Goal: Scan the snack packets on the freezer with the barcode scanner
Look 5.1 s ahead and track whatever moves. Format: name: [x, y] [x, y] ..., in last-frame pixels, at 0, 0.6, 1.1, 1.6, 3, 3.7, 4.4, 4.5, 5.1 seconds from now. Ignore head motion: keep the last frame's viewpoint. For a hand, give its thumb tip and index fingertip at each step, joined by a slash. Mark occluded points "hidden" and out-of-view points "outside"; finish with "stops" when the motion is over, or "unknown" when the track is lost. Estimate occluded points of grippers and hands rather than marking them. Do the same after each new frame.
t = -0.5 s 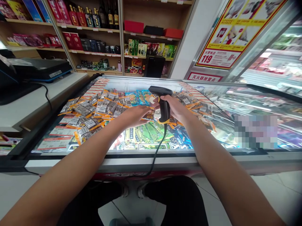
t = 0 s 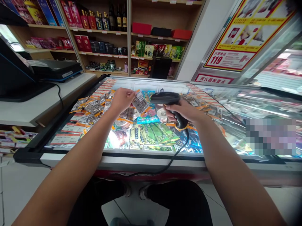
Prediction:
black and yellow barcode scanner: [173, 108] [174, 108] [169, 109] [180, 100] [170, 110] [172, 108] [179, 111] [178, 112] [173, 116]
orange-edged snack packet: [140, 103] [132, 102] hidden hidden hidden hidden hidden hidden hidden
orange-edged snack packet: hidden hidden hidden [161, 114] [142, 107] hidden hidden hidden hidden
orange-edged snack packet: hidden hidden hidden hidden hidden [163, 116] [154, 118] [154, 118] [147, 117]
left hand: [136, 92]/[135, 99] [128, 89]/[128, 94] [140, 106]/[141, 101] [154, 119]/[157, 117] [137, 96]/[138, 100] [151, 112]/[151, 110] [150, 118]/[154, 111] [149, 114]/[153, 110] [147, 108]/[150, 110]
right hand: [164, 109]/[169, 110] [165, 107]/[171, 111] [164, 104]/[166, 110] [177, 94]/[174, 96] [161, 113]/[168, 114] [164, 104]/[166, 105] [172, 112]/[173, 114] [171, 116]/[175, 118] [167, 125]/[172, 124]

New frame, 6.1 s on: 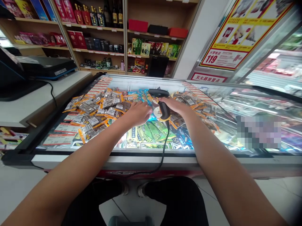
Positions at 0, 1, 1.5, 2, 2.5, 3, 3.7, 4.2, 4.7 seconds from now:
black and yellow barcode scanner: [162, 103] [175, 113] [171, 110] [178, 98] [174, 107] [176, 107] [168, 102] [169, 99] [172, 104]
orange-edged snack packet: hidden [143, 110] [138, 107] hidden hidden hidden hidden hidden hidden
orange-edged snack packet: hidden hidden hidden [154, 109] [138, 99] [122, 100] stops
orange-edged snack packet: hidden hidden hidden hidden hidden hidden [156, 117] [151, 110] [147, 102]
left hand: [149, 114]/[150, 112] [147, 112]/[138, 108] [139, 113]/[137, 103] [152, 105]/[155, 106] [132, 89]/[133, 93] [117, 86]/[118, 82] [156, 123]/[150, 115] [146, 109]/[148, 103] [143, 100]/[144, 97]
right hand: [157, 99]/[160, 104] [165, 112]/[171, 116] [165, 107]/[171, 110] [172, 95]/[171, 96] [165, 109]/[170, 109] [169, 104]/[175, 108] [163, 98]/[162, 100] [167, 95]/[165, 98] [166, 100]/[166, 103]

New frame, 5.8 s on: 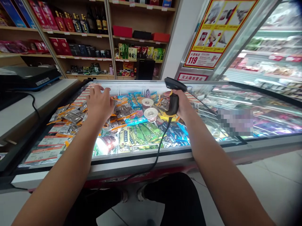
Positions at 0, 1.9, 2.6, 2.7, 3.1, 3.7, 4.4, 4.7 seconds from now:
black and yellow barcode scanner: [175, 95] hidden [169, 88] [170, 93] [156, 108] [155, 108] [158, 101] [160, 104]
orange-edged snack packet: hidden hidden [158, 117] [150, 111] [120, 103] [126, 105] [110, 106] [110, 106]
left hand: [110, 99]/[112, 91] [170, 110]/[167, 104] [153, 111]/[156, 107] [143, 104]/[147, 99] [114, 91]/[124, 91] [121, 98]/[131, 96] [106, 93]/[111, 91] [144, 126]/[140, 117]

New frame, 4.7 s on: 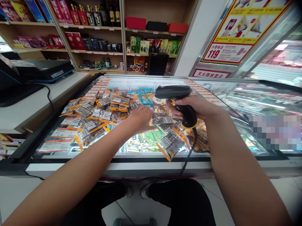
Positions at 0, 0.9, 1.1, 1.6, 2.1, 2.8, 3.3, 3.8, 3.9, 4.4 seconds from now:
orange-edged snack packet: [162, 119] [146, 110] [136, 103] hidden hidden hidden hidden hidden hidden hidden
orange-edged snack packet: [166, 128] [166, 128] [166, 128] [166, 128] [166, 128] [151, 103] [146, 100] hidden hidden hidden
left hand: [156, 126]/[152, 115] [141, 114]/[141, 103] [134, 109]/[131, 100] [144, 114]/[146, 109] [157, 121]/[156, 114] [145, 104]/[145, 95] [141, 100]/[142, 92] [113, 91]/[107, 85] [120, 93]/[115, 85] [170, 144]/[168, 134]
right hand: [173, 104]/[171, 107] [170, 113]/[177, 113] [170, 101]/[176, 104] [168, 97]/[174, 100] [170, 96]/[175, 98] [169, 101]/[174, 106] [169, 104]/[176, 111] [167, 97]/[169, 102] [167, 97]/[170, 102] [172, 91]/[174, 96]

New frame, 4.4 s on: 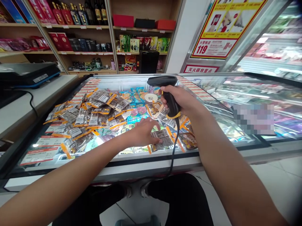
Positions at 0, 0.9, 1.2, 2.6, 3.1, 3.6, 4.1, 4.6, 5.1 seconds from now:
black and yellow barcode scanner: [168, 94] [165, 99] [168, 93] [165, 104] [167, 98] [158, 102] [162, 99] [164, 100] [166, 97]
orange-edged snack packet: [160, 139] [129, 96] [114, 84] hidden hidden hidden hidden hidden hidden
orange-edged snack packet: hidden hidden hidden [128, 99] [123, 101] [119, 104] [119, 104] hidden hidden
orange-edged snack packet: hidden hidden hidden hidden hidden [150, 113] [150, 112] [124, 89] [109, 89]
left hand: [161, 142]/[159, 132] [134, 101]/[129, 96] [119, 92]/[114, 74] [118, 88]/[120, 93] unknown
right hand: [158, 88]/[161, 93] [156, 95]/[159, 103] [160, 86]/[161, 93] [156, 106]/[164, 110] [157, 97]/[161, 101] [152, 96]/[150, 101] [155, 95]/[155, 98] [156, 100]/[160, 103] [160, 94]/[165, 98]

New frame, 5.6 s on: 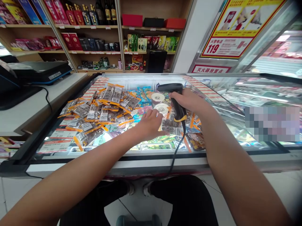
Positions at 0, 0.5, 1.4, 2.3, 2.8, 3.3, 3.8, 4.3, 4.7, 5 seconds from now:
black and yellow barcode scanner: [175, 99] [175, 102] [178, 96] [173, 92] [175, 100] [180, 95] [177, 103] [174, 105] [172, 100] [179, 93]
pale-edged snack packet: [171, 127] [146, 109] [120, 83] [120, 102] [120, 102] hidden hidden hidden hidden hidden
orange-edged snack packet: hidden hidden hidden [155, 105] [144, 98] [143, 116] hidden hidden hidden hidden
left hand: [166, 133]/[160, 119] [142, 100]/[144, 99] [109, 77]/[107, 77] [156, 109]/[153, 110] [146, 102]/[144, 104] [138, 109]/[136, 100] [165, 124]/[161, 113] [155, 118]/[158, 111] [153, 104]/[154, 108] [141, 94]/[140, 101]
right hand: [167, 96]/[172, 100] [168, 104]/[169, 105] [172, 90]/[175, 98] [169, 84]/[163, 91] [166, 96]/[168, 102] [172, 91]/[172, 95] [168, 99]/[174, 105] [166, 102]/[172, 107] [166, 96]/[168, 100] [171, 93]/[171, 94]

